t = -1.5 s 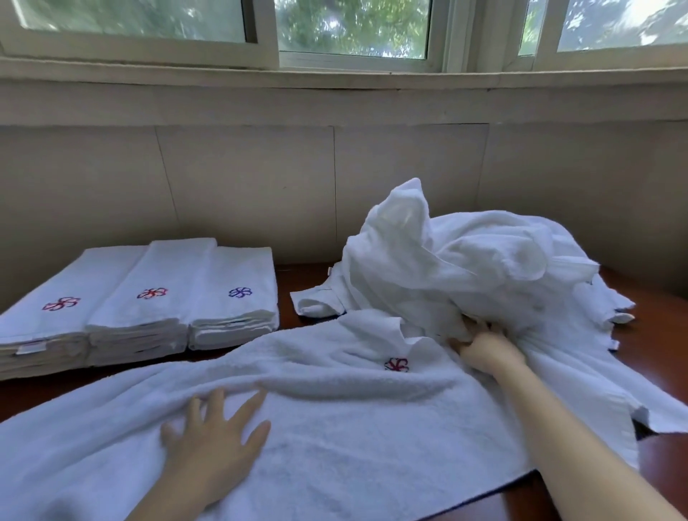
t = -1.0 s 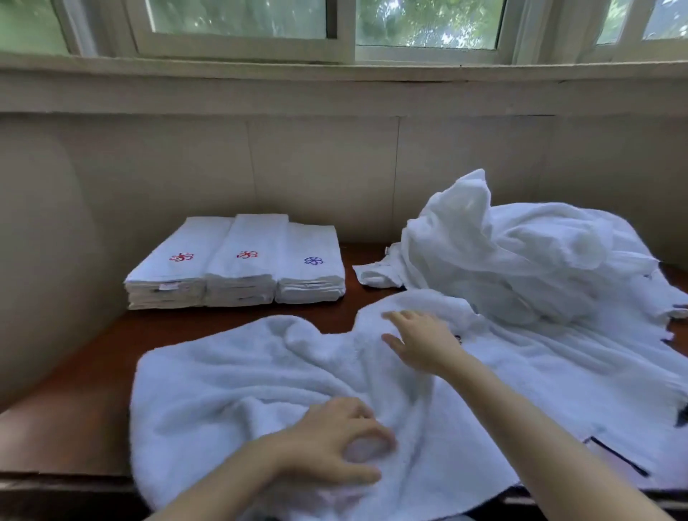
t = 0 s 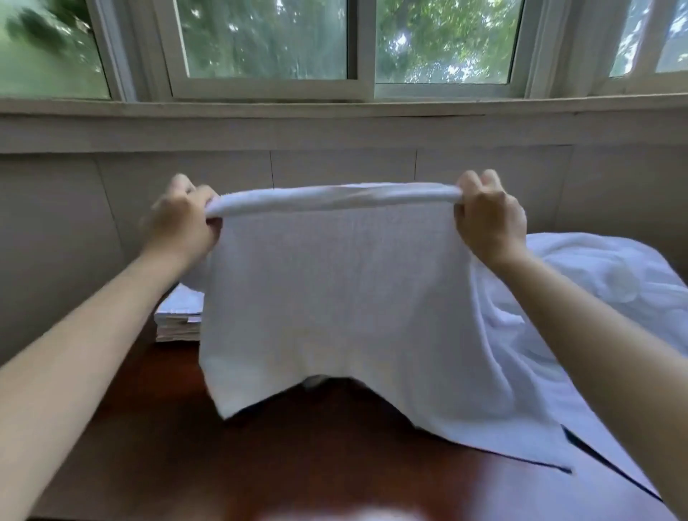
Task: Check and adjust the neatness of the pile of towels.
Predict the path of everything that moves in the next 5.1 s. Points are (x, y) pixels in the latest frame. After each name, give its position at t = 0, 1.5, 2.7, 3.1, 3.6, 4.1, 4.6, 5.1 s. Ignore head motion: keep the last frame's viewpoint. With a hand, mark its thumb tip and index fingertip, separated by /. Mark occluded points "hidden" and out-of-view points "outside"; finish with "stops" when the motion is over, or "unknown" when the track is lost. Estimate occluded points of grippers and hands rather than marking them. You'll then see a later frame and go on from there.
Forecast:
white towel with red flower emblem: (344, 295) (327, 441) (332, 454) (309, 435) (312, 437) (324, 444) (329, 437) (330, 438)
left hand: (206, 211)/(208, 204) (201, 396)/(202, 386) (135, 436)/(176, 391) (57, 363)/(82, 345) (145, 435)/(167, 392) (159, 409)/(175, 386) (420, 391)/(413, 369) (395, 404)/(375, 372)
right hand: (472, 196)/(468, 191) (434, 367)/(433, 349) (386, 414)/(366, 384) (386, 385)/(376, 370) (387, 383)/(377, 376) (497, 399)/(496, 369) (541, 415)/(532, 392) (594, 409)/(573, 373)

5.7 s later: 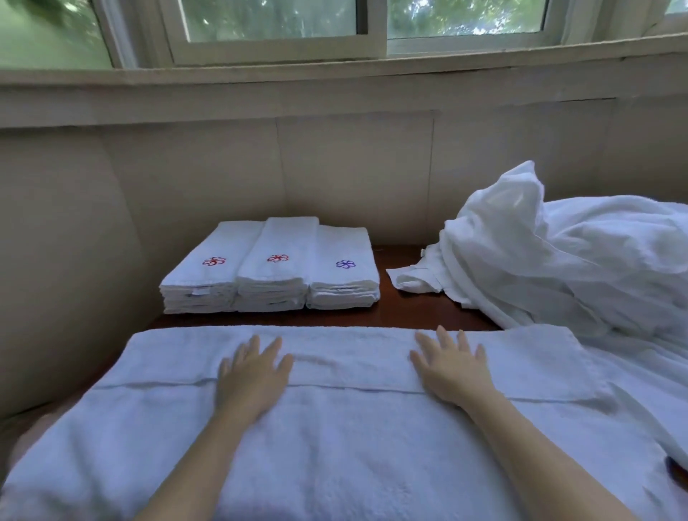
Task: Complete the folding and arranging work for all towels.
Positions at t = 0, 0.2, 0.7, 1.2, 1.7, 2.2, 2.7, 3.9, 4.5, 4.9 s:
white towel with red flower emblem: (349, 414) (335, 406) (324, 408) (324, 409) (331, 415) (325, 359) (339, 360) (373, 400) (333, 386) (343, 388)
left hand: (288, 352)/(280, 334) (186, 360)/(183, 339) (190, 331)/(179, 333) (166, 340)/(153, 330) (60, 502)/(104, 465) (116, 323)/(122, 331) (251, 328)/(254, 317) (327, 347)/(325, 350) (229, 322)/(219, 321) (154, 346)/(122, 360)
right hand: (413, 350)/(416, 332) (407, 342)/(413, 323) (407, 337)/(401, 326) (369, 332)/(372, 335) (221, 484)/(220, 457) (366, 314)/(376, 323) (389, 321)/(402, 321) (425, 370)/(420, 362) (305, 383)/(301, 362) (278, 386)/(289, 349)

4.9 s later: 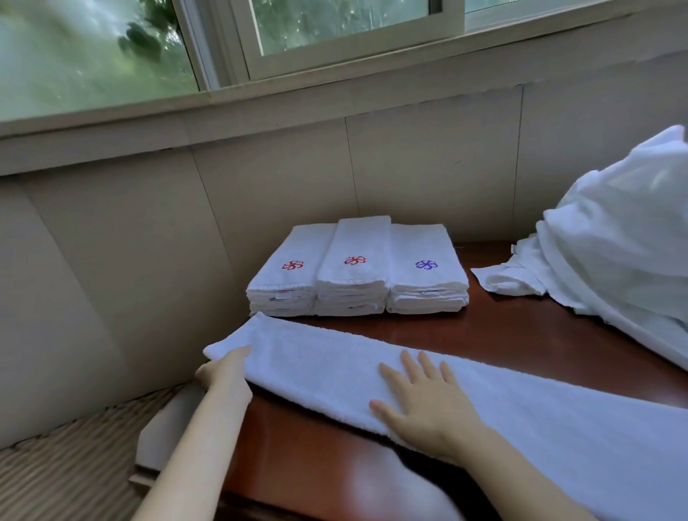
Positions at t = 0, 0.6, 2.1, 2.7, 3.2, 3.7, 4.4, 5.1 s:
white towel with red flower emblem: (441, 403) (538, 430) (607, 437) (490, 388) (491, 404) (492, 410) (500, 412) (485, 409)
left hand: (249, 348)/(222, 360) (409, 378)/(423, 359) (446, 310)/(465, 322) (398, 355)/(390, 350) (428, 394)/(409, 384) (431, 392)/(420, 399) (440, 409)/(413, 406) (414, 415)/(418, 374)
right hand: (373, 397)/(379, 356) (536, 377)/(526, 367) (503, 393)/(506, 336) (610, 372)/(643, 365) (582, 364)/(596, 367) (586, 341)/(623, 323) (643, 339)/(653, 358) (561, 338)/(621, 328)

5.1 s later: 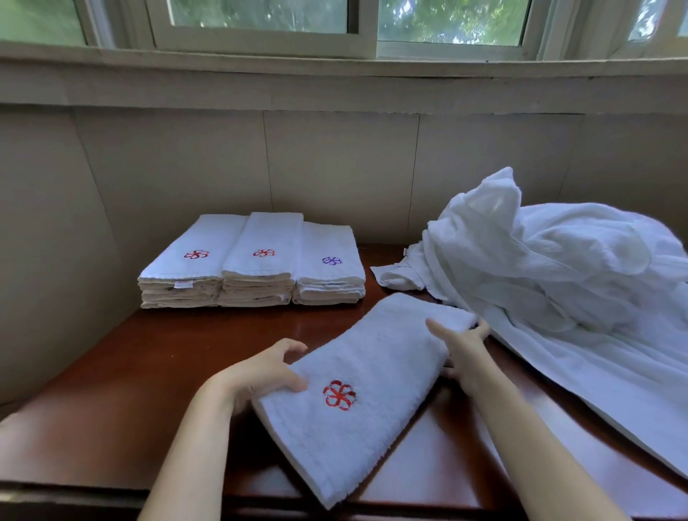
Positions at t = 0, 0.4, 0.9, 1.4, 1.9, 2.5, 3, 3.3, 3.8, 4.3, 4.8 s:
white towel with red flower emblem: (365, 381) (360, 298) (327, 240) (332, 244) stops
white towel with red flower emblem: (607, 381) (607, 381) (607, 381) (607, 381) (607, 381) (607, 381) (667, 383) outside (517, 464) (557, 464) (435, 399)
crumpled white towel with red emblem: (537, 263) (537, 263) (537, 263) (537, 263) (537, 263) (537, 263) (537, 263) (537, 263) (497, 326) (500, 320) (521, 296)
left hand: (305, 390)/(312, 356) (298, 317)/(315, 282) (306, 254)/(303, 244) (299, 256)/(297, 253) (312, 252)/(302, 240) (298, 288)/(296, 277) (477, 344)/(500, 323) (465, 407)/(477, 387) (351, 371)/(352, 371) (493, 418)/(464, 360) (336, 361)/(362, 344)
right hand: (425, 321)/(466, 314) (410, 247)/(422, 213) (340, 251)/(345, 257) (353, 255)/(365, 248) (302, 232)/(301, 225) (320, 290)/(310, 282) (538, 354)/(540, 356) (533, 360)/(539, 374) (514, 344)/(516, 309) (469, 336)/(486, 301) (551, 276)/(552, 269)

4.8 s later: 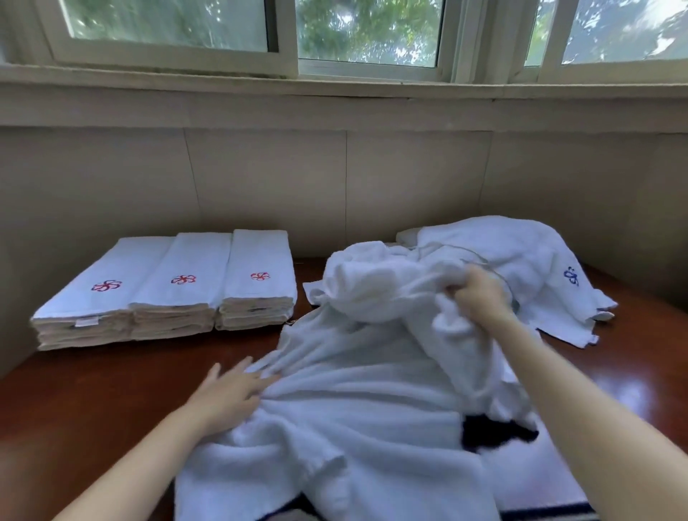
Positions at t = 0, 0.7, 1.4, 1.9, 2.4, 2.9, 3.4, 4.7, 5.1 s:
white towel with red flower emblem: (344, 419) (236, 392) (282, 398) (282, 427) (270, 438) (228, 375) (225, 342) (269, 444) (295, 445)
crumpled white towel with red emblem: (435, 306) (467, 303) (456, 294) stops
left hand: (252, 390)/(282, 369) (342, 377)/(342, 370) (336, 453)/(369, 402) (166, 467)/(171, 389) (59, 512)/(122, 447) (16, 360)/(34, 324) (32, 169)/outside (118, 398)/(118, 377) (198, 397)/(194, 372)
right hand: (451, 289)/(454, 281) (421, 317)/(441, 295) (405, 341)/(405, 336) (374, 419)/(393, 377) (307, 496)/(299, 482) (385, 356)/(385, 336) (427, 216)/(448, 161) (346, 378)/(348, 359) (503, 368)/(513, 362)

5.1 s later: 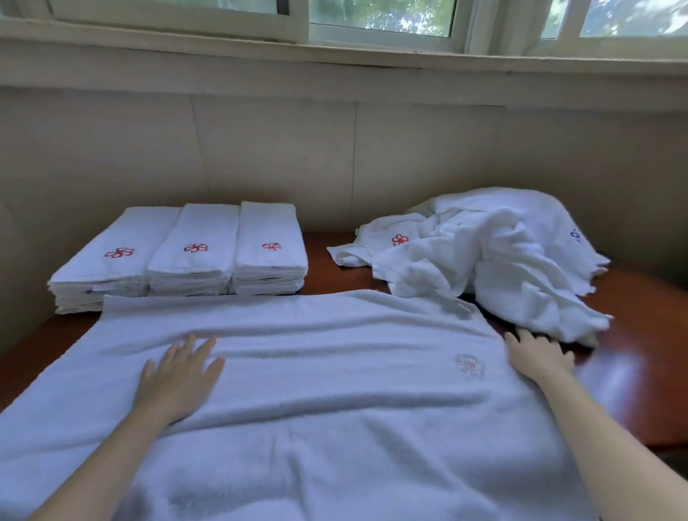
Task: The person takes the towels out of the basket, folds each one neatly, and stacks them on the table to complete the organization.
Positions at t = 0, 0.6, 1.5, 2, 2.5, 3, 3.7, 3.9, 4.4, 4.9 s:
white towel with red flower emblem: (312, 403) (296, 389) (290, 381) (298, 400) (324, 388) (325, 377) (321, 387) (313, 394) (293, 390) (301, 384)
left hand: (218, 357)/(213, 335) (157, 327)/(166, 307) (117, 370)/(113, 354) (132, 367)/(125, 350) (354, 348)/(350, 327) (359, 344)/(354, 321) (369, 349)/(354, 321) (311, 333)/(303, 314) (153, 351)/(149, 335) (325, 311)/(322, 307)
right hand: (510, 336)/(519, 331) (371, 300)/(367, 293) (405, 334)/(404, 340) (407, 376)/(400, 359) (490, 311)/(480, 329) (502, 299)/(498, 308) (423, 314)/(436, 303) (355, 331)/(361, 314) (364, 323)/(371, 320) (482, 327)/(493, 317)

